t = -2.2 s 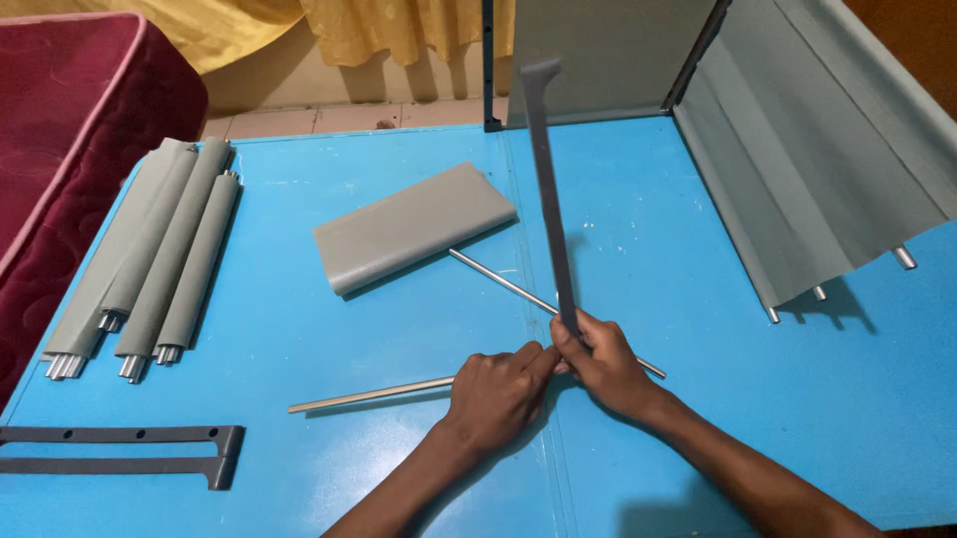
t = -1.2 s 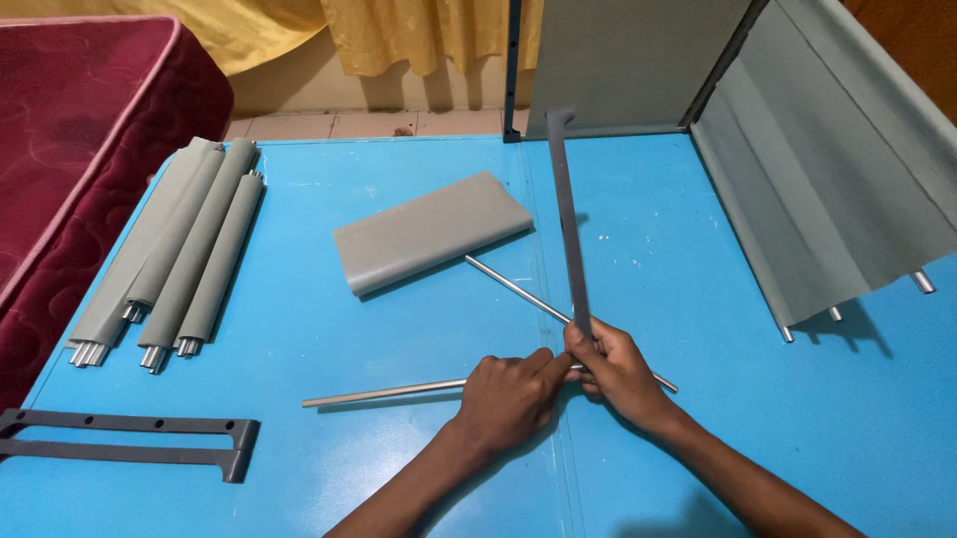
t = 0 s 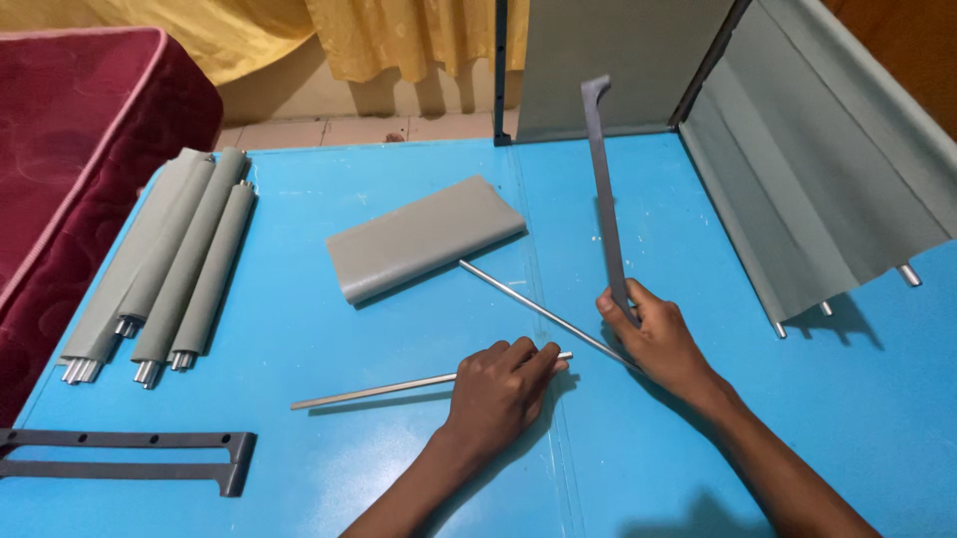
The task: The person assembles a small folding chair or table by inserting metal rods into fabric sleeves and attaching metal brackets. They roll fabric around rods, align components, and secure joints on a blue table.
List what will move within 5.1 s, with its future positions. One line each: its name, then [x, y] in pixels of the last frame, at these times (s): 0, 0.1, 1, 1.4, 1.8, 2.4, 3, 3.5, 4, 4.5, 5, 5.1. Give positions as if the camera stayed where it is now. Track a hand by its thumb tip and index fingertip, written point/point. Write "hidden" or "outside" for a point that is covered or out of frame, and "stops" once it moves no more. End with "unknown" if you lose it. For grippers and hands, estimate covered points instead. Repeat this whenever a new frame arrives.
dark plastic side bracket: [607, 209] [608, 215] [591, 260] stops
silver metal rod: [434, 381] [429, 378] [495, 349] [509, 363] [508, 360] [527, 364] [556, 367] [561, 366] [559, 362] [567, 376] [574, 378] [575, 380]
silver metal rod: [562, 323] [562, 323] [562, 323] [562, 323] [562, 323] [556, 329] [566, 348] [558, 356] [560, 357] [569, 370] [573, 374] [574, 376]
left hand: [559, 366]/[551, 359] [552, 374]/[558, 351] [573, 399]/[596, 380] [588, 411]/[603, 401] [490, 354]/[492, 327] [446, 334]/[455, 329] [474, 328]/[472, 304] [470, 322]/[465, 306] [467, 321]/[460, 297] [483, 324]/[477, 294] [354, 278]/[303, 260] [358, 285]/[310, 265]
right hand: [599, 301]/[607, 312] [610, 303]/[623, 305] [611, 326]/[645, 311] [588, 345]/[600, 318] [570, 359]/[571, 323] [563, 358]/[549, 327] [575, 357]/[574, 343] [569, 384]/[575, 357] [564, 384]/[571, 358] [548, 376]/[549, 347] [542, 379]/[543, 357] [544, 379]/[545, 360]

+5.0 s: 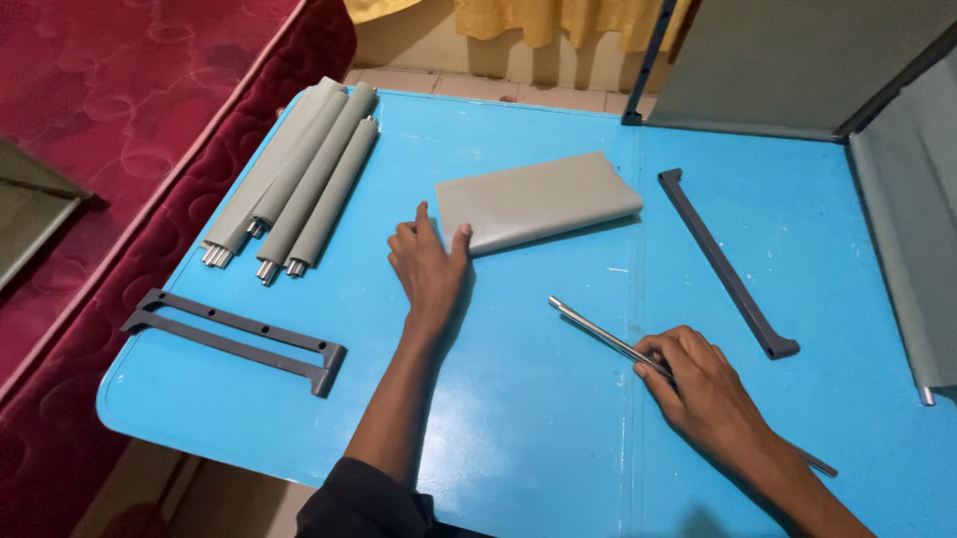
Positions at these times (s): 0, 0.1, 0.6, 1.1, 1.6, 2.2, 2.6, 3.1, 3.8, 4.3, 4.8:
silver metal rod: [673, 380] [673, 381] [689, 365] [690, 366] [779, 335] [590, 312] [524, 333] [526, 329] [512, 344] [522, 348] [524, 347]
silver metal rod: [677, 375] [677, 377] [691, 362] [694, 361] [783, 328] [592, 307] [528, 327] [528, 321] [513, 337] [523, 343] [525, 341]
gray fabric sheet: [538, 203] [538, 203] [548, 208] [553, 226] [523, 240] [490, 258] [483, 265] [483, 265] [483, 265] [483, 265] [508, 265]
left hand: [466, 229]/[423, 201] [467, 237]/[426, 208] [482, 251]/[451, 234] [470, 247]/[470, 244] [437, 304]/[443, 273] [464, 374]/[455, 364] [442, 372]/[437, 369] [450, 372]/[439, 344] [447, 368]/[432, 340] [450, 369]/[437, 340] [448, 370]/[457, 344]
right hand: [638, 371]/[643, 351] [639, 373]/[643, 354] [659, 361]/[660, 340] [662, 363]/[661, 339] [755, 330]/[764, 305] [586, 334]/[554, 310] [495, 347]/[493, 331] [562, 343]/[549, 321] [577, 350]/[560, 335] [580, 367]/[561, 345] [572, 362]/[557, 346]

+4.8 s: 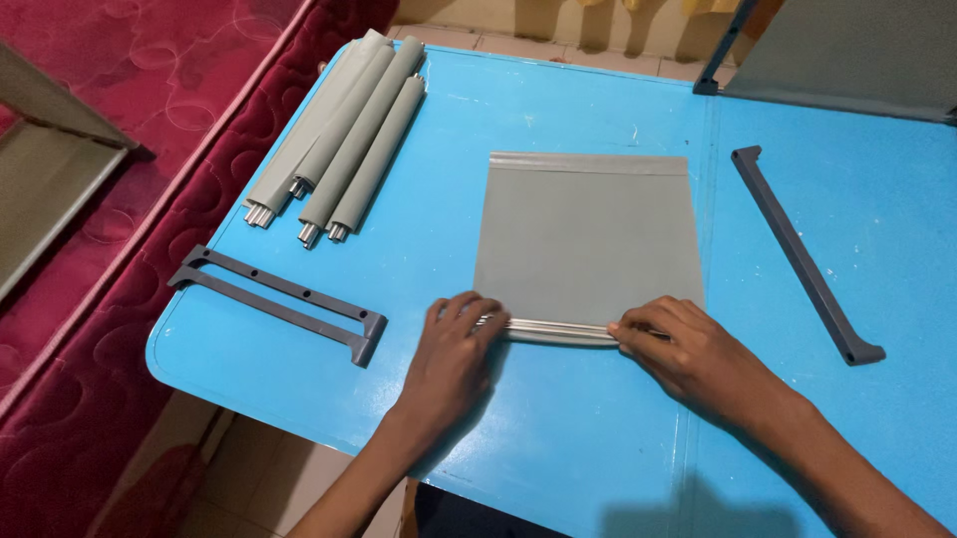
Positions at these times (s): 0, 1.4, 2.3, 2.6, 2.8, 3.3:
gray fabric sheet: [589, 247] [596, 246] [593, 253] [592, 251] [588, 252] [600, 264]
left hand: [493, 350]/[504, 323] [532, 327]/[531, 323] [515, 344]/[530, 329] [520, 344]/[527, 329] [523, 334]/[525, 327] [530, 335]/[527, 318]

